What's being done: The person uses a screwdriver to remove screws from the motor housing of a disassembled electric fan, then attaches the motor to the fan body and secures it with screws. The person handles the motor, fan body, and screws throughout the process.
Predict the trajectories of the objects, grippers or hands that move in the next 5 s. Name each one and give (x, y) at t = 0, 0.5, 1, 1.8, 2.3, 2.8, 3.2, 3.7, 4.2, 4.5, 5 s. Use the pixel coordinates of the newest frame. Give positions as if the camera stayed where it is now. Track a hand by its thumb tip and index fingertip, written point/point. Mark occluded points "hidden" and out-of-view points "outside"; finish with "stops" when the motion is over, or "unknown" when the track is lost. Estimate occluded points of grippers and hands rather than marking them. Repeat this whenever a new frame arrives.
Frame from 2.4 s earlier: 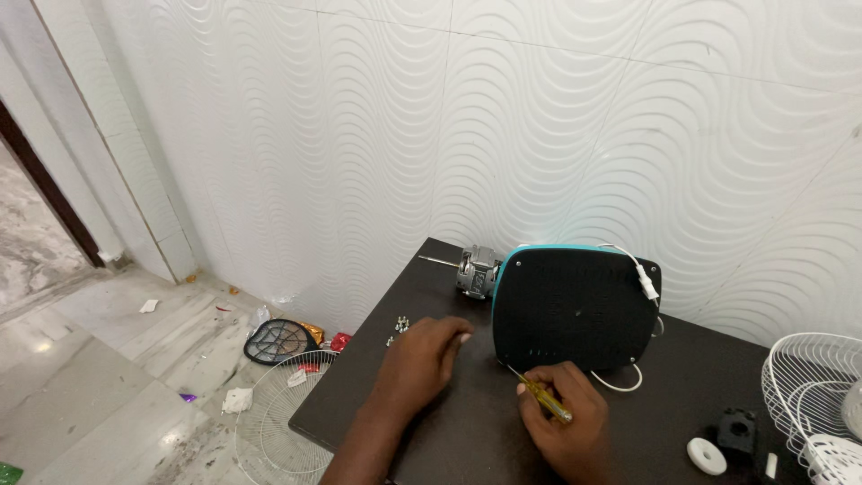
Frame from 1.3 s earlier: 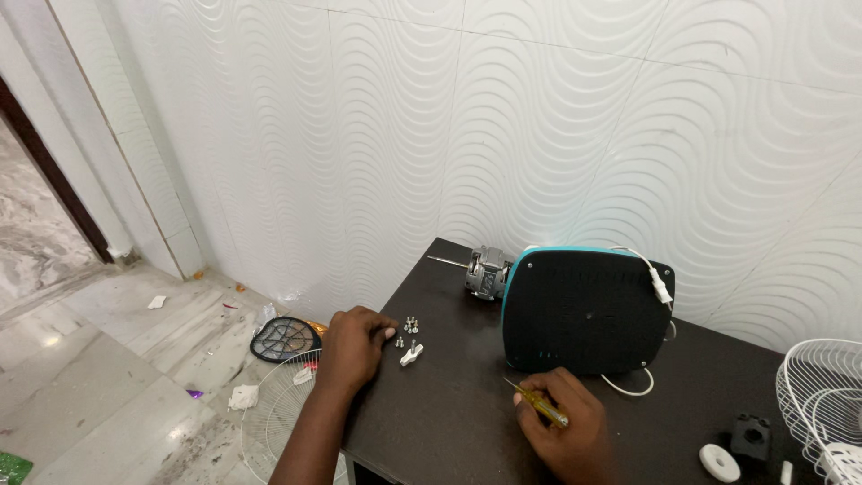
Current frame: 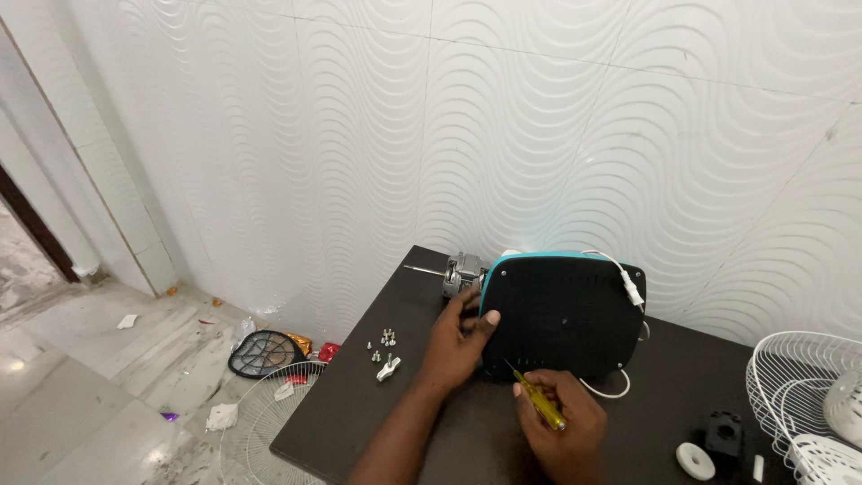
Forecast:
yellow-handled screwdriver: (539, 399) (556, 343) (548, 306) (538, 301) (532, 307) (533, 302) (529, 312) (530, 311) (529, 310) (537, 308) (567, 341)
left hand: (497, 312)/(481, 281) (503, 326)/(502, 306) (504, 326)/(502, 309) (505, 328)/(501, 305) (505, 330)/(504, 308) (505, 329)/(505, 306) (505, 329)/(505, 305) (504, 327)/(505, 305) (504, 326)/(505, 304) (505, 328)/(506, 304) (502, 320)/(493, 297)
right hand: (518, 384)/(529, 373) (534, 340)/(545, 326) (530, 305)/(542, 287) (519, 295)/(539, 302) (517, 305)/(518, 285) (517, 302)/(533, 291) (503, 305)/(521, 284) (513, 310)/(514, 292) (513, 308)/(516, 289) (515, 300)/(533, 293) (548, 328)/(548, 344)

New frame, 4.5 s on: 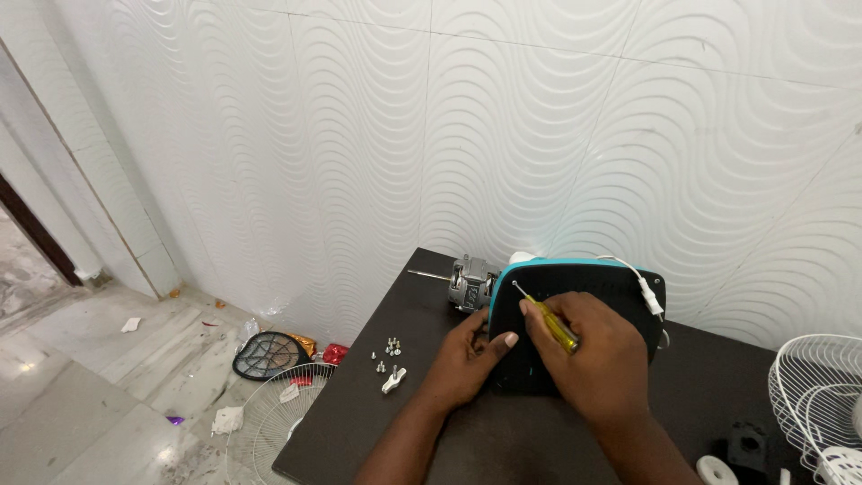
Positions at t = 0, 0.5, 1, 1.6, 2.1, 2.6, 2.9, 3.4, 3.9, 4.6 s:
yellow-handled screwdriver: (548, 319) (580, 351) (556, 382) stops
left hand: (514, 337)/(514, 312) (511, 329)/(501, 303) (516, 294)/(519, 276) (533, 287)/(508, 277) (519, 289)/(513, 280) (521, 295)/(513, 282) (524, 286)/(507, 278) (524, 291)/(510, 282) (533, 282)/(511, 280) (423, 300)/(426, 291)
right hand: (525, 311)/(544, 303) (559, 337)/(560, 354) (537, 370)/(540, 389) stops

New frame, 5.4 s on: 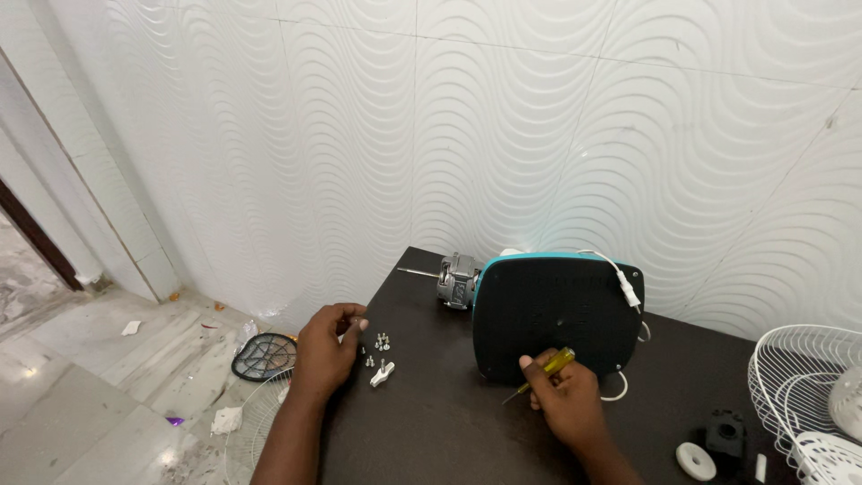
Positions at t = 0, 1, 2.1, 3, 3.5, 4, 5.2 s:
left hand: (363, 322)/(362, 311) (346, 340)/(372, 326) (353, 337)/(373, 329) (354, 337)/(367, 335) (362, 336)/(367, 336) stops

